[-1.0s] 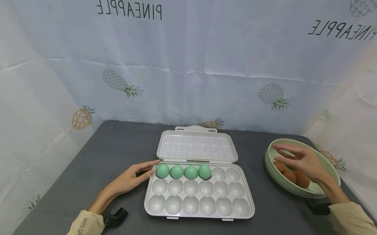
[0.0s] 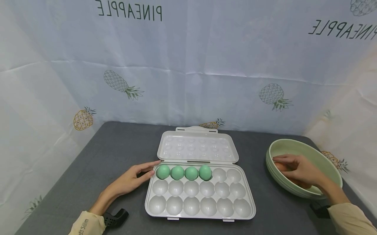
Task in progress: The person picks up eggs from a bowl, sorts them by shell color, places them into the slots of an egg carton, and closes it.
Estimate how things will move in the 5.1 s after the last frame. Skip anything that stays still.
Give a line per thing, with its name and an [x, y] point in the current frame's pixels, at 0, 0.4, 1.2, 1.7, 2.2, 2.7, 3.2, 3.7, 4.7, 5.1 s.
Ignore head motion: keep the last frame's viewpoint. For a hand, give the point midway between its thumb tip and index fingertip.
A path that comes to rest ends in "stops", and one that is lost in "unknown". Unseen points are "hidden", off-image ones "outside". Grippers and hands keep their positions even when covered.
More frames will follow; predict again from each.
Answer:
brown egg: [281, 167] [281, 167] [279, 142] [237, 152] [190, 167] [166, 179] [163, 184] [160, 188] stops
right hand: [277, 167] [277, 170] [280, 141] [235, 151] [187, 167] [161, 180] [154, 187] [153, 191] [160, 188] [186, 176]

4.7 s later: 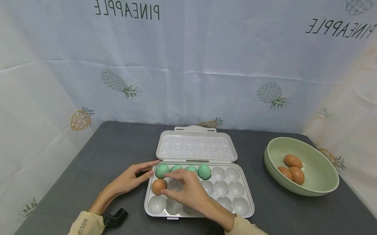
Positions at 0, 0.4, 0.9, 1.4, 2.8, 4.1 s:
brown egg: [285, 174] [285, 174] [285, 174] [285, 174] [287, 172] [290, 157]
right hand: [160, 187] [185, 175] [242, 153] [278, 152] [288, 169] [291, 155]

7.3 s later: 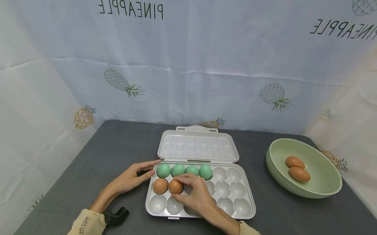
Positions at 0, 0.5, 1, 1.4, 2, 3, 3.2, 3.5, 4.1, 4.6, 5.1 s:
brown egg: [299, 174] [299, 174] [299, 174] [299, 174] [299, 174] [299, 174] [298, 174] [299, 173] [300, 174] [301, 168] [308, 161]
right hand: [171, 190] [171, 190] [175, 185] [196, 170] [263, 151] [298, 165] [298, 166] [300, 169] [299, 172] [302, 166] [310, 157]

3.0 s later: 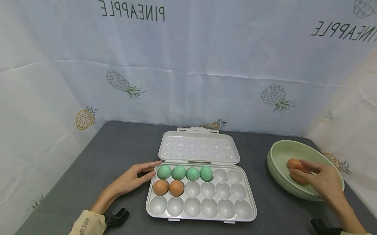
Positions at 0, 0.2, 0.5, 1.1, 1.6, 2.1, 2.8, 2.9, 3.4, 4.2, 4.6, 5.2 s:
brown egg: [300, 177] [300, 176] [301, 176] [301, 177] [303, 171] [310, 163] [260, 155] [249, 156] [204, 174] [194, 187] stops
right hand: [299, 168] [299, 168] [301, 171] [301, 175] [304, 168] [311, 159] [261, 155] [249, 157] [202, 176] [189, 190] stops

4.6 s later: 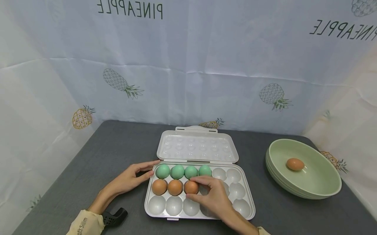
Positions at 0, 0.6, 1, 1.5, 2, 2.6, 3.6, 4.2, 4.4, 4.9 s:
brown egg: [295, 164] [295, 164] [295, 164] [295, 164] [295, 164] [295, 164] [298, 162] [308, 149] [298, 147] [244, 159]
right hand: [186, 190] [187, 189] [188, 188] [226, 161] [278, 144] [292, 161] [297, 162] [311, 146] [302, 143] [244, 161]

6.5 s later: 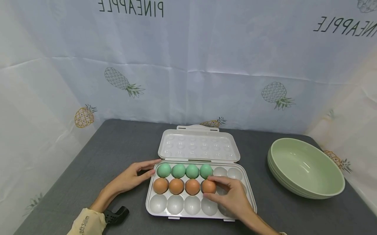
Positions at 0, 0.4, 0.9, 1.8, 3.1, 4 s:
white plastic egg carton lid: [199, 145] [199, 145] [199, 145] [199, 145] [202, 142] [205, 162]
left hand: [157, 169] [157, 168] [157, 168] [155, 161] [154, 161] [154, 157]
right hand: [205, 189] [204, 190] [232, 165] [244, 164] [247, 158] unknown

